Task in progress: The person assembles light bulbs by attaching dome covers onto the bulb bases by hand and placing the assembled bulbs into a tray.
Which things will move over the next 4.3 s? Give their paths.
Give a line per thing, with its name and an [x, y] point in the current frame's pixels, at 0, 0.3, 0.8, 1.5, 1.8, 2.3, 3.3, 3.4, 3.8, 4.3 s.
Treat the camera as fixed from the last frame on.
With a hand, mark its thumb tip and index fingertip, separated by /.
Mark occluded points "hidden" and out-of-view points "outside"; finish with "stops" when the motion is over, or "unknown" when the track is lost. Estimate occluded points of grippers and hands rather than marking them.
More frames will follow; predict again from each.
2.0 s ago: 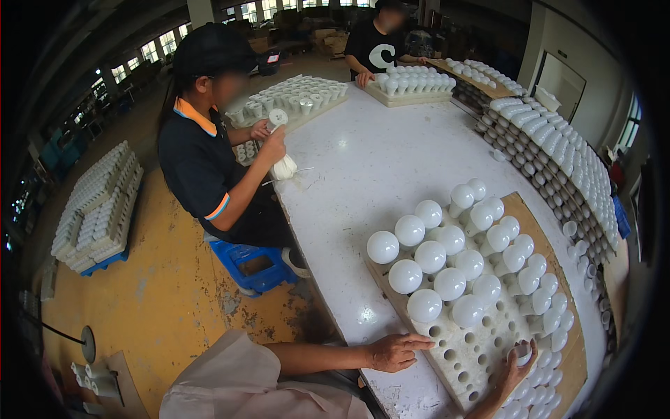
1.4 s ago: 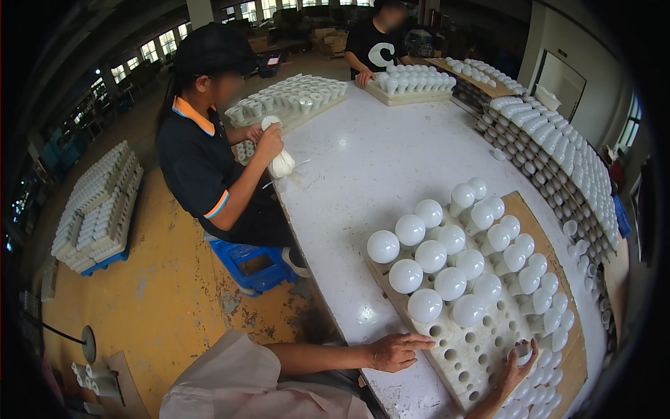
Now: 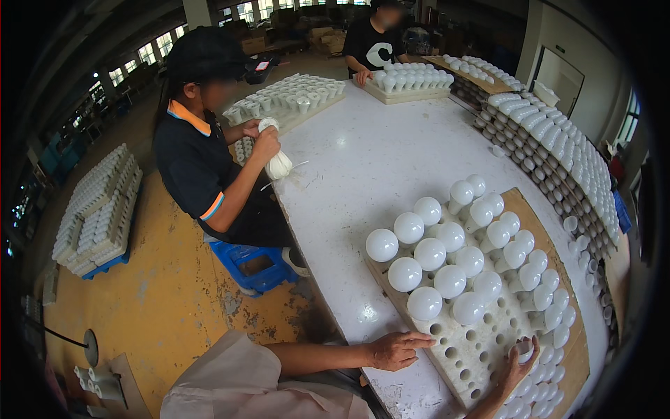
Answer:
white dome cover: [523, 350] [523, 350] [523, 350] [526, 351] [524, 354] [528, 354] [452, 386] [445, 387] [434, 385] [429, 385]
white LED bulb base: [268, 127] [268, 127] [268, 127] [268, 127] [268, 127] [354, 214] [459, 374] [457, 377] [445, 377] [440, 377]
left hand: [414, 357]/[410, 356] [414, 357]/[409, 356] [415, 356]/[408, 355] [402, 367]/[398, 365] [344, 292]/[351, 283] [340, 221]/[356, 201] [401, 390]/[418, 373] [399, 392]/[416, 377] [395, 391]/[410, 376] [394, 391]/[407, 379]
right hand: [517, 349]/[535, 337] [516, 349]/[535, 337] [517, 349]/[535, 337] [521, 349]/[537, 338] [521, 349]/[538, 340] [523, 352]/[543, 341] [429, 397]/[464, 370] [422, 398]/[456, 371] [411, 396]/[442, 369] [407, 396]/[438, 370]

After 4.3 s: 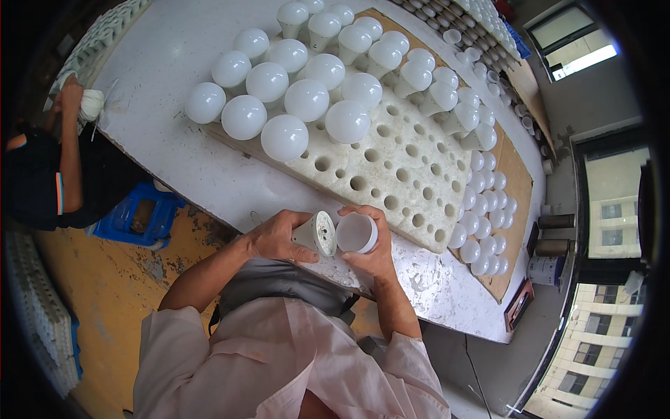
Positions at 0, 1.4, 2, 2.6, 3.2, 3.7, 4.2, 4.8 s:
white dome cover: [356, 234] [338, 275] [345, 235] [342, 205] [352, 222] [367, 164] [330, 160] [330, 160]
white LED bulb base: [317, 234] [316, 262] [328, 227] [328, 201] [342, 222] [350, 152] hidden hidden
left hand: [318, 261]/[327, 238] [321, 292]/[312, 260] [327, 267]/[318, 232] [333, 237]/[326, 195] [338, 261]/[335, 210] [315, 222]/[312, 207] [302, 220]/[303, 209] [304, 222]/[305, 212]
right hand: [339, 258]/[356, 212] [314, 277]/[319, 252] [320, 250]/[354, 200] [334, 242]/[358, 188] [332, 237]/[352, 198] [343, 181]/[378, 134] [410, 195]/[430, 177] [449, 243]/[474, 226]

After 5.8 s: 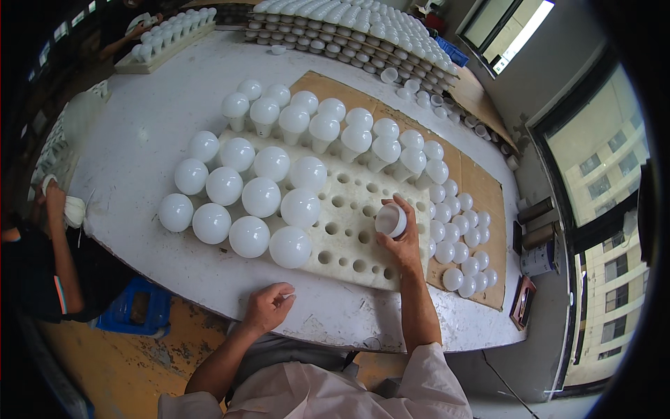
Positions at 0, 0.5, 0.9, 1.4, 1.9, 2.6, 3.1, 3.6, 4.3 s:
white dome cover: [390, 220] [402, 220] [400, 220] [402, 222] [397, 221] [395, 221] [397, 222] [401, 221] [404, 222]
left hand: [293, 299]/[289, 289] [300, 299]/[298, 289] [300, 298]/[298, 290] [303, 300]/[300, 291] [296, 300]/[295, 290] [287, 301]/[287, 292] [277, 296]/[274, 285] [286, 295]/[284, 285] [295, 303]/[293, 294]
right hand: [376, 239]/[393, 198] [391, 229]/[407, 199] [392, 228]/[406, 197] [392, 229]/[408, 200] [388, 231]/[403, 199] [382, 233]/[400, 202] [381, 232]/[399, 203] [388, 233]/[406, 201] [394, 229]/[411, 200]

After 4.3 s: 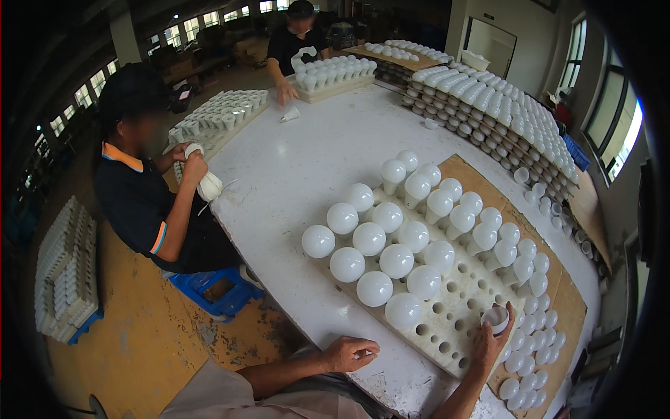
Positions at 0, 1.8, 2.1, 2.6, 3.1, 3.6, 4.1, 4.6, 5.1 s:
left hand: [374, 355]/[377, 347] [322, 313]/[324, 310] stops

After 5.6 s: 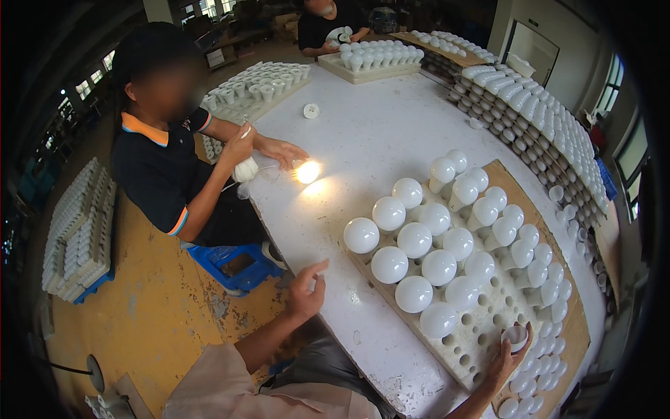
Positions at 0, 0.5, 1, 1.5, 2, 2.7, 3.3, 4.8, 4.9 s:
white dome cover: [514, 338] [516, 338] [515, 338] [514, 337] [515, 338] [514, 338] [514, 337] [513, 339] [501, 345]
white LED bulb base: [306, 171] [351, 186] [324, 191] [316, 242] [330, 272] [330, 275] [327, 272] [352, 312] [374, 332]
left hand: [321, 276]/[324, 263] [333, 196]/[349, 173] [331, 205]/[323, 195] [303, 236]/[322, 227] [326, 291]/[328, 258] [311, 282]/[324, 268] [312, 282]/[319, 266] [334, 320]/[345, 299] [352, 334]/[368, 320]
right hand: [506, 339]/[529, 324] [508, 339]/[530, 324] [508, 340]/[529, 324] [506, 339]/[528, 323] [506, 339]/[528, 323] [505, 339]/[528, 323] [504, 338]/[528, 322] [503, 340]/[527, 323] [486, 354]/[514, 329]

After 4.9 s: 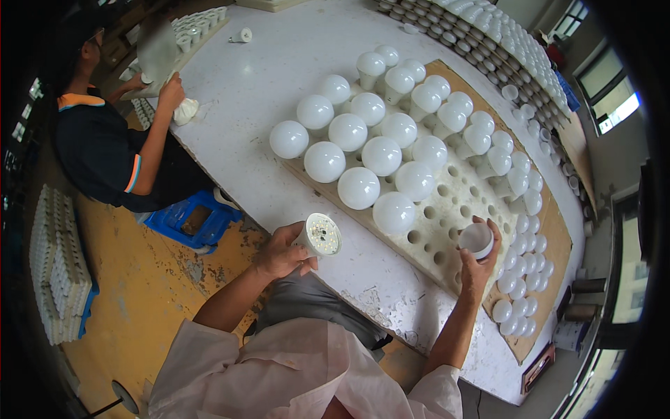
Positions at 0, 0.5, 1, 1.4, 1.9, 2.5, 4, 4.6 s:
white dome cover: [476, 240] [406, 278] [396, 280] [387, 285] [376, 292] [375, 308] [391, 267] [440, 171]
white LED bulb base: [318, 236] [364, 272] [362, 274] [357, 279] [354, 283] [355, 295] [380, 268] hidden
left hand: [306, 248]/[322, 231] [358, 293]/[364, 278] [357, 294]/[359, 282] [358, 298]/[357, 283] [353, 303]/[355, 285] [359, 315]/[352, 298] [389, 272]/[387, 281] [369, 270]/[371, 256]
right hand: [462, 250]/[487, 221] [387, 300]/[408, 256] [377, 302]/[398, 258] [367, 307]/[385, 259] [357, 309]/[372, 263] [354, 308]/[368, 280] [377, 290]/[409, 247] [439, 195]/[468, 162]

